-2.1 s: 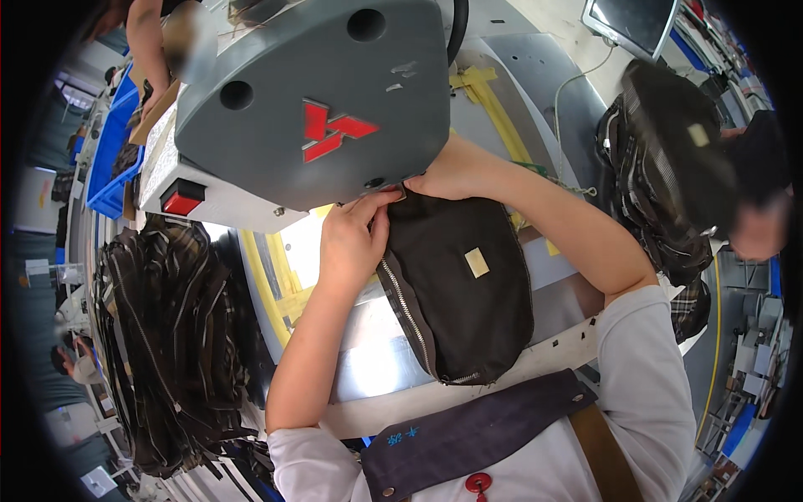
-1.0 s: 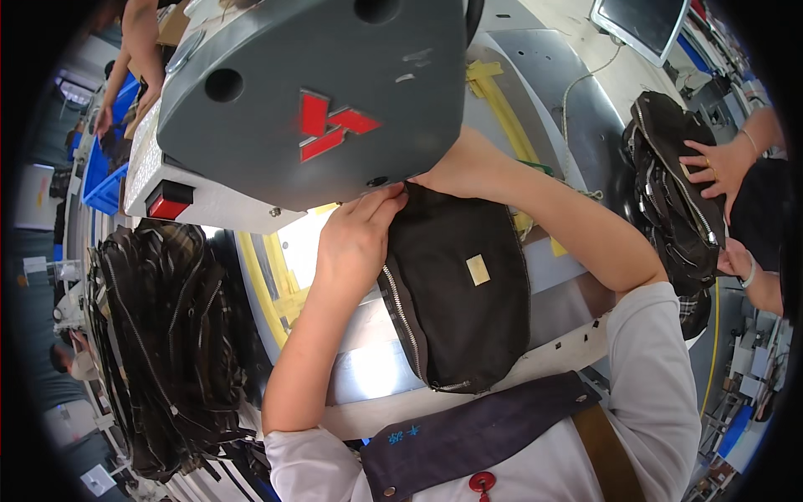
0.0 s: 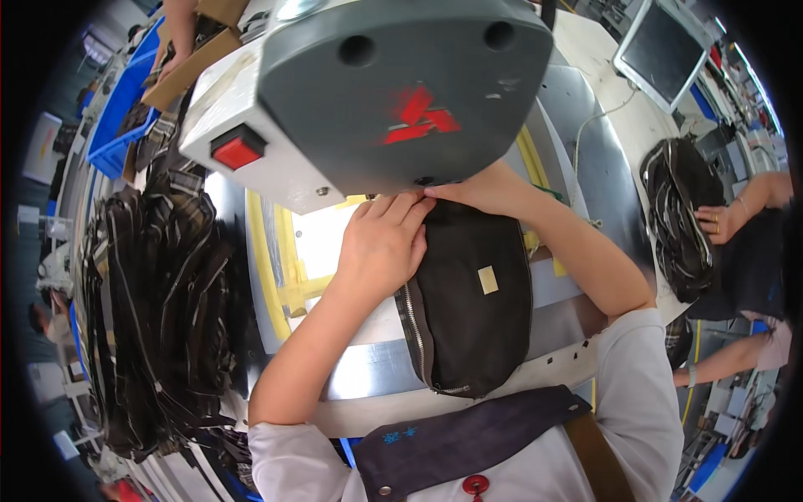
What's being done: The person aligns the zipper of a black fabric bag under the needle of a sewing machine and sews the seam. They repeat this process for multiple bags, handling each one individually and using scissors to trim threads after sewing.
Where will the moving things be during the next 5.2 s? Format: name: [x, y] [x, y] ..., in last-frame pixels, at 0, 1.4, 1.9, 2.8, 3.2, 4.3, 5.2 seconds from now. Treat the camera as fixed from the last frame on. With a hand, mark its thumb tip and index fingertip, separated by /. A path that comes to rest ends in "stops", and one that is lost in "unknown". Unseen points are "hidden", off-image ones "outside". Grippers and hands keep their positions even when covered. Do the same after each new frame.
right hand: [431, 186]/[429, 167] [451, 215]/[445, 200] [452, 213]/[445, 197] [451, 202]/[445, 188] [452, 202]/[445, 185] [454, 215]/[440, 190] [454, 207]/[445, 189]

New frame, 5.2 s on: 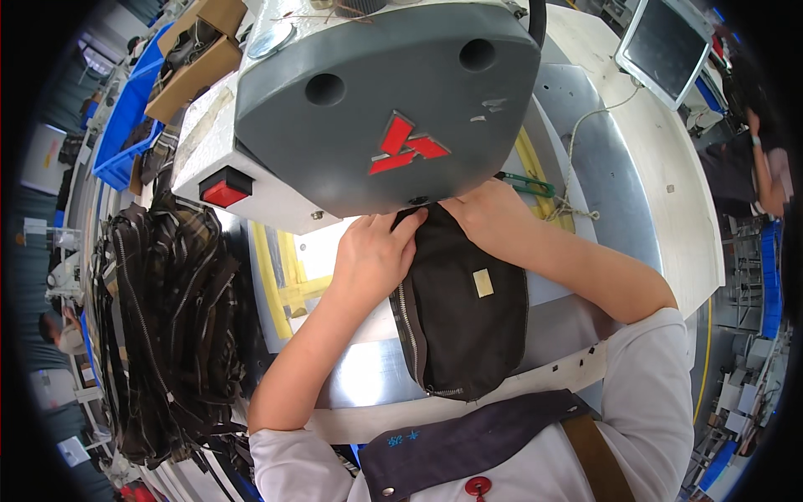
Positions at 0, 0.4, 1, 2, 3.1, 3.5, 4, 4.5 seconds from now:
black zippered fabric bag: [462, 304] [482, 310] [462, 363] [475, 357] [496, 362] [658, 227] [680, 206] [680, 206]
green-handled thread snips: [528, 183] [528, 183] [539, 173] [485, 254] [513, 279] [513, 279] [508, 258] [564, 217]
left hand: [408, 232]/[422, 213] [435, 241]/[440, 215] [434, 312]/[440, 297] [437, 313]/[439, 310] [437, 324]/[446, 311] [453, 313]/[460, 276] [246, 353]/[240, 347] [102, 285]/[99, 291]
right hand: [457, 214]/[448, 196] [477, 230]/[461, 214] [544, 198]/[540, 178] [483, 270]/[495, 252] [535, 341]/[528, 315] [689, 209]/[698, 192] [523, 259]/[514, 245] [573, 220]/[568, 204]

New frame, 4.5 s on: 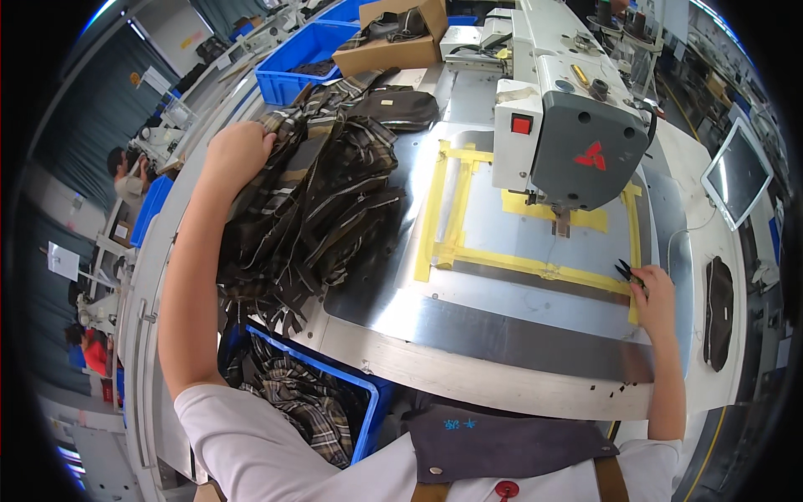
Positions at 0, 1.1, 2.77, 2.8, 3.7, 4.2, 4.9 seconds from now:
black zippered fabric bag: [276, 169] [561, 314] [511, 332] [510, 332] [506, 332] stops
left hand: [271, 136]/[257, 141] [511, 258]/[515, 255] [530, 270]/[536, 266] [529, 272]/[535, 268] [526, 277]/[530, 269] [536, 275]/[536, 271] [525, 272]/[532, 265]
right hand: [636, 287]/[637, 273] [590, 262]/[582, 260] [549, 266]/[546, 264] [548, 267]/[545, 265] [542, 290]/[545, 278] [548, 270]/[550, 267] [546, 266]/[546, 269]

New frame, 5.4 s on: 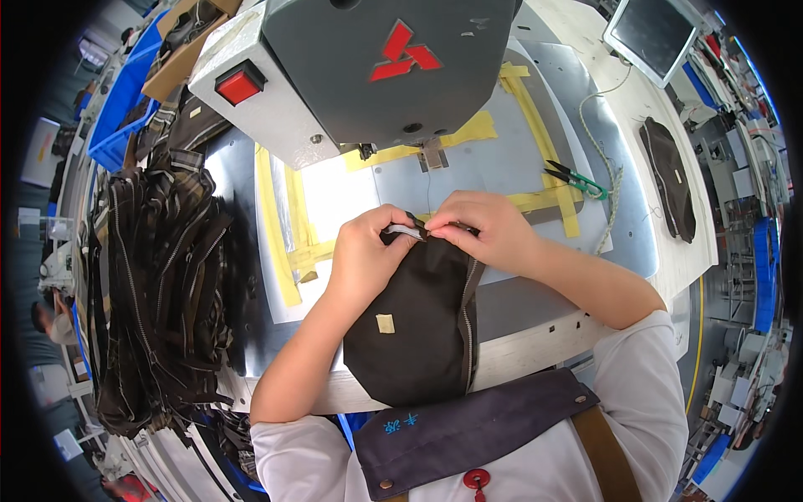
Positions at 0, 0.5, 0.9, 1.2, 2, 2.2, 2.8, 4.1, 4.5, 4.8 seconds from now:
black zippered fabric bag: [413, 319] [416, 317] [415, 318] [414, 317] [416, 320] [441, 316] [453, 295] [419, 314] stops
left hand: [409, 238]/[406, 224] [414, 235]/[417, 225] [415, 231]/[412, 222] [412, 228]/[410, 219] [414, 233]/[415, 223] [438, 222]/[438, 213] [436, 205]/[430, 198] [419, 227]/[410, 217] [417, 225]/[409, 216] [411, 217]/[405, 213]
right hand: [439, 234]/[433, 227] [436, 221]/[439, 217] [432, 215]/[437, 219] [437, 215]/[442, 216] [437, 212]/[433, 208] [459, 195]/[459, 198] [463, 188]/[461, 182] [433, 219]/[436, 215] [437, 214]/[444, 216] [430, 217]/[438, 214]

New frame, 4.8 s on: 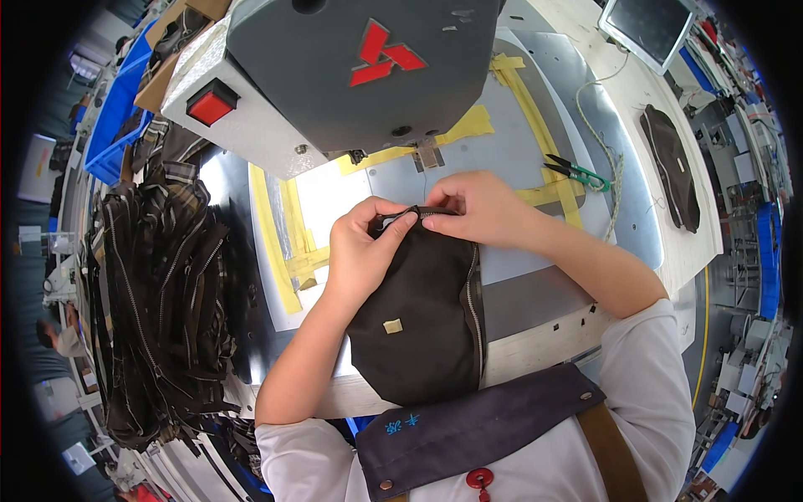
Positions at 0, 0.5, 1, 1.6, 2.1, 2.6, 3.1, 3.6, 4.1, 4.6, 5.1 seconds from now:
black zippered fabric bag: [419, 314] [421, 315] [424, 317] [422, 316] [419, 315] [428, 309] [444, 293] [457, 281] [452, 267] stops
left hand: [408, 218]/[402, 214] [406, 219]/[401, 214] [412, 222]/[404, 215] [410, 222]/[404, 215] [406, 216]/[400, 212] [405, 211]/[398, 207] [412, 191]/[403, 189] [417, 183]/[407, 182] [410, 163]/[404, 150] [414, 158]/[404, 153] [409, 158]/[398, 153]
right hand: [427, 218]/[436, 215] [428, 214]/[433, 211] [429, 216]/[432, 209] [430, 223]/[432, 212] [429, 221]/[431, 212] [431, 215]/[435, 205] [439, 188]/[445, 182] [444, 169]/[448, 158] [444, 155]/[438, 148] [444, 170]/[434, 164] [448, 175]/[426, 167]

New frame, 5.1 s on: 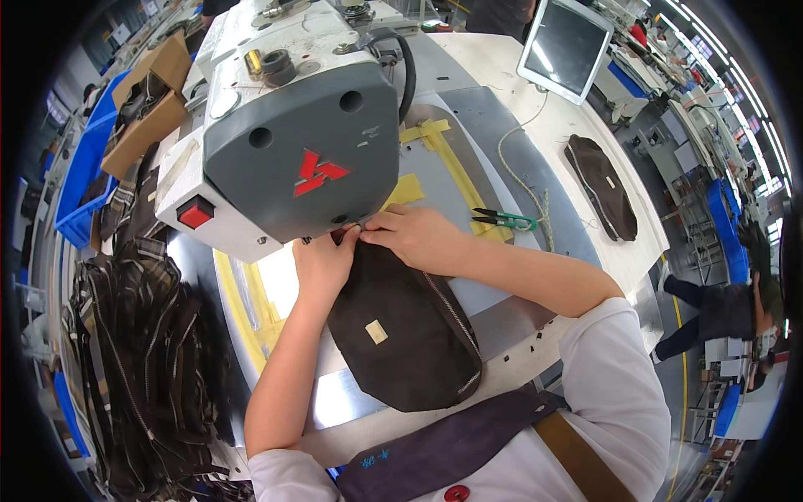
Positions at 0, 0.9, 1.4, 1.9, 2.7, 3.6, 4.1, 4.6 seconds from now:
left hand: [353, 230]/[342, 226] [360, 268]/[358, 243] [361, 269]/[360, 244] [362, 268]/[361, 243] [361, 267]/[360, 244] [358, 267]/[360, 239] [356, 271]/[355, 242] [354, 268]/[354, 241]
right hand: [388, 242]/[368, 237] [386, 238]/[373, 228] [385, 224]/[384, 216] [389, 229]/[388, 217] [381, 222]/[382, 216] [391, 239]/[374, 228] stops

